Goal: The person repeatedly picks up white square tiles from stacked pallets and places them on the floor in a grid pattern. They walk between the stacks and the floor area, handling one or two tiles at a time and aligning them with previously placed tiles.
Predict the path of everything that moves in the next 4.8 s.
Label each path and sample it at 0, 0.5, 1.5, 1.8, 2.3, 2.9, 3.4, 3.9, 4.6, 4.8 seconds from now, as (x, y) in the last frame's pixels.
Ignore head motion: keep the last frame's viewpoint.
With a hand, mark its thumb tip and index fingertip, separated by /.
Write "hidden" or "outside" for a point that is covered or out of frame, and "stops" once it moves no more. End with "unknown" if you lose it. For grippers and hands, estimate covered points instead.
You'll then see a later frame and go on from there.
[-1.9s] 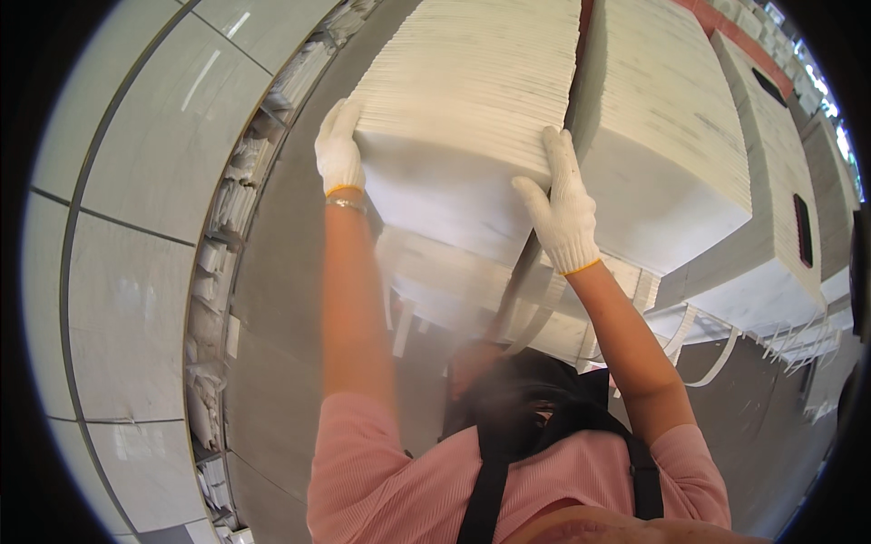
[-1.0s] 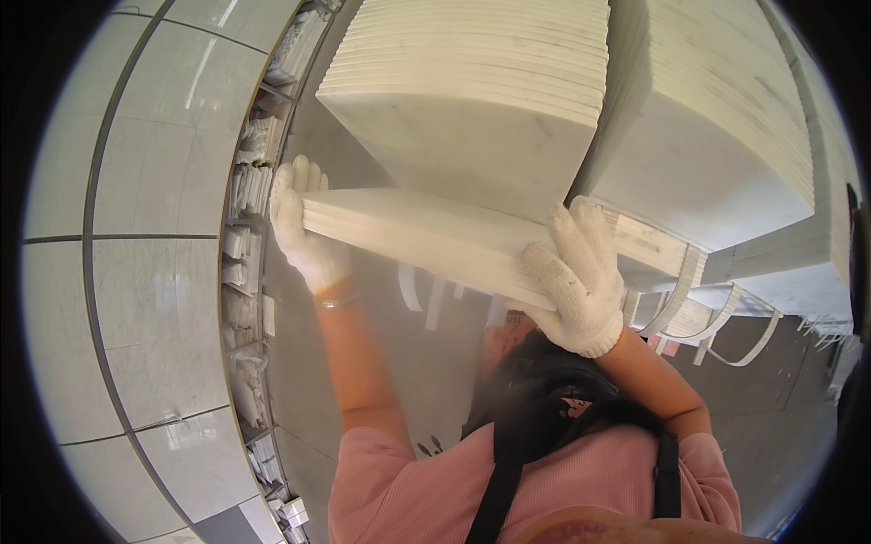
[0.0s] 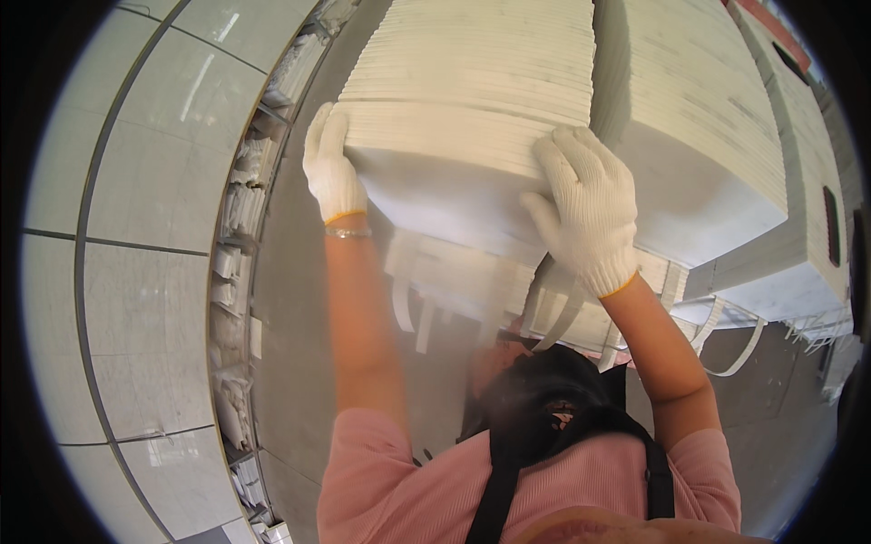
bunch of white marble tiles: (446, 177) (423, 230) (433, 198) (423, 233) (425, 242) (430, 195) (428, 204) (418, 250) (433, 208) (418, 230)
left hand: (337, 116)/(329, 105) (304, 192)/(314, 169) (320, 149)/(310, 134) (302, 196)/(298, 175) (299, 209)/(297, 186) (325, 143)/(312, 127) (322, 152)/(309, 137) (298, 219)/(283, 198) (320, 149)/(307, 134) (308, 179)/(296, 159)
right hand: (543, 203)/(546, 154) (528, 288)/(522, 254) (536, 243)/(536, 195) (532, 305)/(526, 269) (528, 309)/(510, 286) (535, 237)/(532, 198) (540, 234)/(530, 199) (514, 323)/(499, 297) (543, 232)/(531, 190) (532, 264)/(516, 231)

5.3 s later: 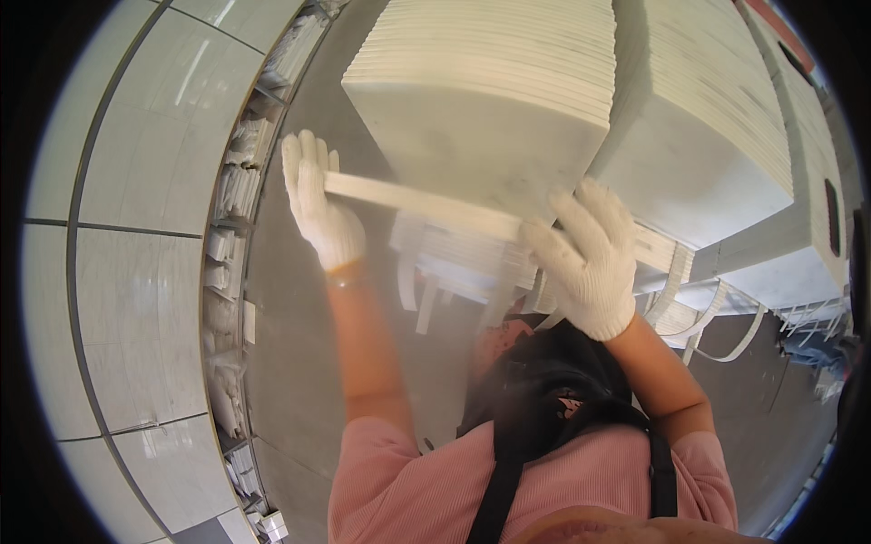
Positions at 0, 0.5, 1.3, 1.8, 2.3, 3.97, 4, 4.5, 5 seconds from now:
bunch of white marble tiles: (429, 211) (454, 178) (478, 168) (485, 175) stops
left hand: (306, 161)/(293, 142) (330, 105)/(310, 94) (324, 97)/(305, 86) (332, 99)/(314, 90) (584, 333)/(573, 299) (610, 443)/(605, 425) (612, 443)/(607, 424) (607, 431)/(607, 409) (630, 412)/(626, 385)
right hand: (545, 263)/(535, 231) (566, 189)/(556, 149) (557, 188)/(559, 149) (592, 337)/(593, 317) (607, 433)/(612, 418) (619, 452)/(617, 450) (619, 453)/(617, 452) (621, 460)/(618, 459) (676, 415)/(681, 401)

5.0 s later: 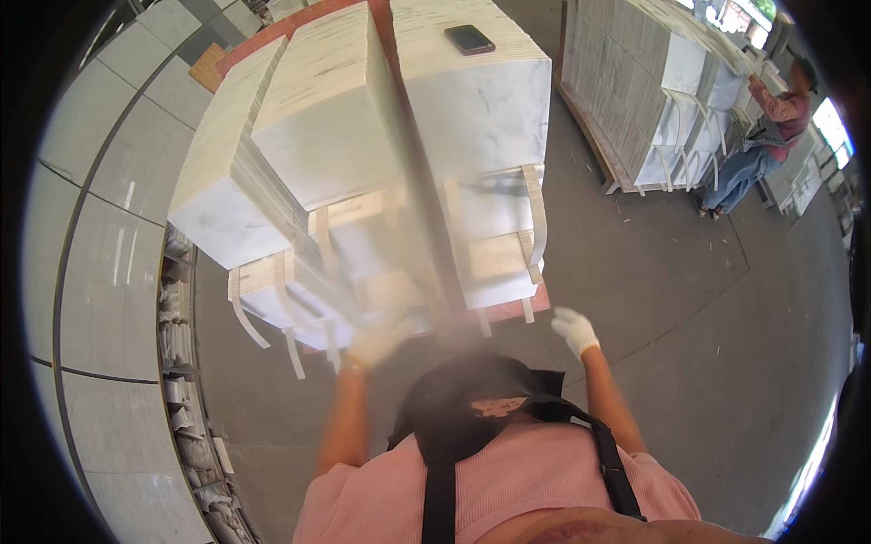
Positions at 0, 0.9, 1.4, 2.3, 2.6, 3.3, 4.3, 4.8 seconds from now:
black smartphone: (470, 39) (472, 46) (474, 43) (483, 17) (476, 15) hidden hidden hidden
large white marble tile: (483, 120) (483, 120) (483, 120) (483, 120) (483, 120) (483, 117) (499, 163) (500, 167)
left hand: (413, 325)/(406, 310) (353, 80)/(336, 73) (352, 81)/(337, 76) (350, 81)/(332, 77) (347, 83)/(329, 79) (407, 75)/(406, 83) (436, 156)/(430, 160) (476, 76)/(463, 97)
right hand: (554, 326)/(555, 312) (457, 53)/(479, 30) (462, 46)/(478, 27) (459, 23)/outside (469, 16)/outside (540, 60)/(543, 68) (546, 153)/(548, 144) (552, 214)/(539, 216)

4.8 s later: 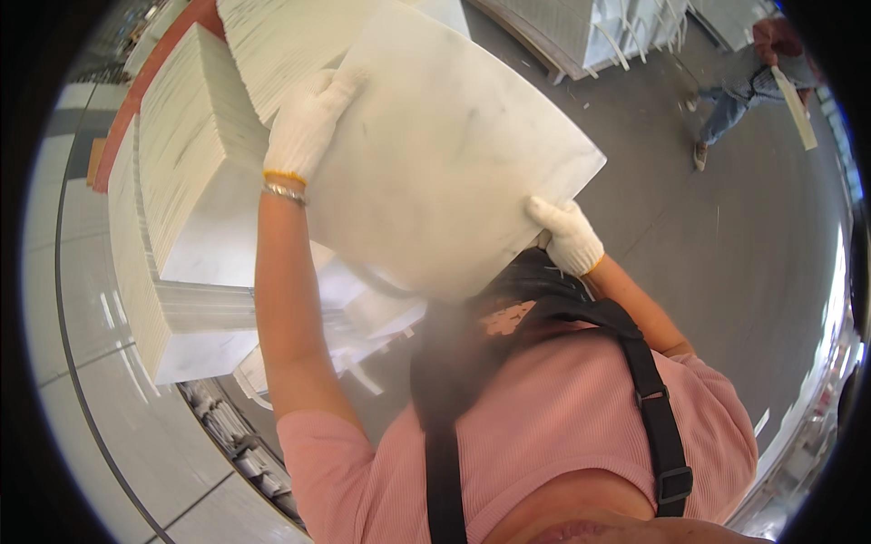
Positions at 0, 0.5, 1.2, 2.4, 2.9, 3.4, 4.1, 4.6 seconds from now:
large white marble tile: (442, 156) (486, 207) (479, 218) (562, 234) (604, 264) (609, 275) (608, 261) (630, 238)
left hand: (355, 67)/(352, 95) (473, 96)/(444, 114) (481, 106)/(464, 123) (517, 168)/(520, 177) (610, 221)/(597, 208) (633, 231)/(623, 219) (608, 188)/(606, 198) (603, 173)/(602, 177)
right hand: (531, 200)/(512, 196) (660, 245)/(674, 231) (617, 190)/(615, 174) (671, 195)/(650, 194) (686, 286)/(669, 273) (676, 325)/(654, 313) (687, 310)/(658, 292) (717, 292)/(685, 272)

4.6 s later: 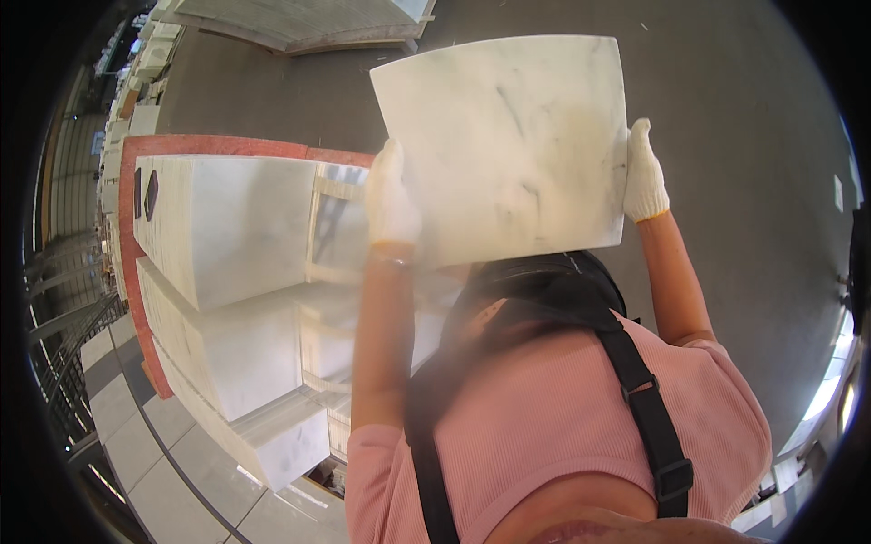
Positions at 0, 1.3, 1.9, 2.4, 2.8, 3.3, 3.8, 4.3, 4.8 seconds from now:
large white marble tile: (506, 150) (497, 154) (488, 165) (492, 159) (480, 158) (414, 218) (398, 271) (414, 342) (429, 348)
left hand: (388, 145)/(410, 139) (380, 149)/(403, 140) (376, 142)/(397, 140) (391, 83)/(408, 88) (394, 91)/(395, 92) (316, 159)/(323, 159) (319, 249)/(326, 246) (346, 322)/(358, 317) (356, 356)/(367, 349)
right hand: (642, 121)/(596, 128) (615, 109)/(578, 123) (588, 130)/(565, 139) (592, 150)/(565, 151) (581, 160)/(553, 159) (506, 247)/(500, 259) (456, 187)/(453, 213) (463, 300)/(455, 293) (394, 222)/(385, 211)

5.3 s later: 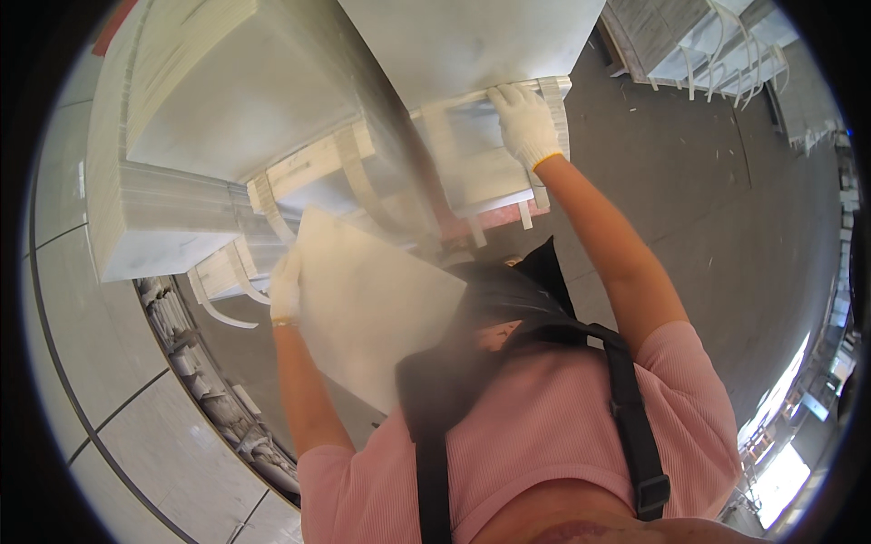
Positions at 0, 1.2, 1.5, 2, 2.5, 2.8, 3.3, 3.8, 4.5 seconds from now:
large white marble tile: (374, 306) (361, 306) (363, 310) (385, 313) (396, 270) (456, 275) (546, 345) (618, 386) (642, 408)
small gray-veined marble tile: (479, 133) (507, 157) (523, 194) (564, 313) (569, 422) (521, 466) (480, 479) (509, 492) (538, 507)
left hand: (294, 251)/(304, 248) (288, 256)/(299, 256) (289, 258)/(300, 255) (327, 252)/(326, 245) (422, 201)/(419, 200) (525, 241)/(515, 227) (620, 345)/(609, 330) (662, 403)/(656, 390) (672, 427)/(671, 415)
right hand: (506, 114)/(492, 92) (512, 186)/(512, 178) (523, 214)/(519, 214) (574, 322)/(571, 318) (568, 443)/(572, 436) (510, 493)/(514, 485) (455, 500)/(459, 495) (477, 514)/(480, 507) (508, 527)/(509, 523)

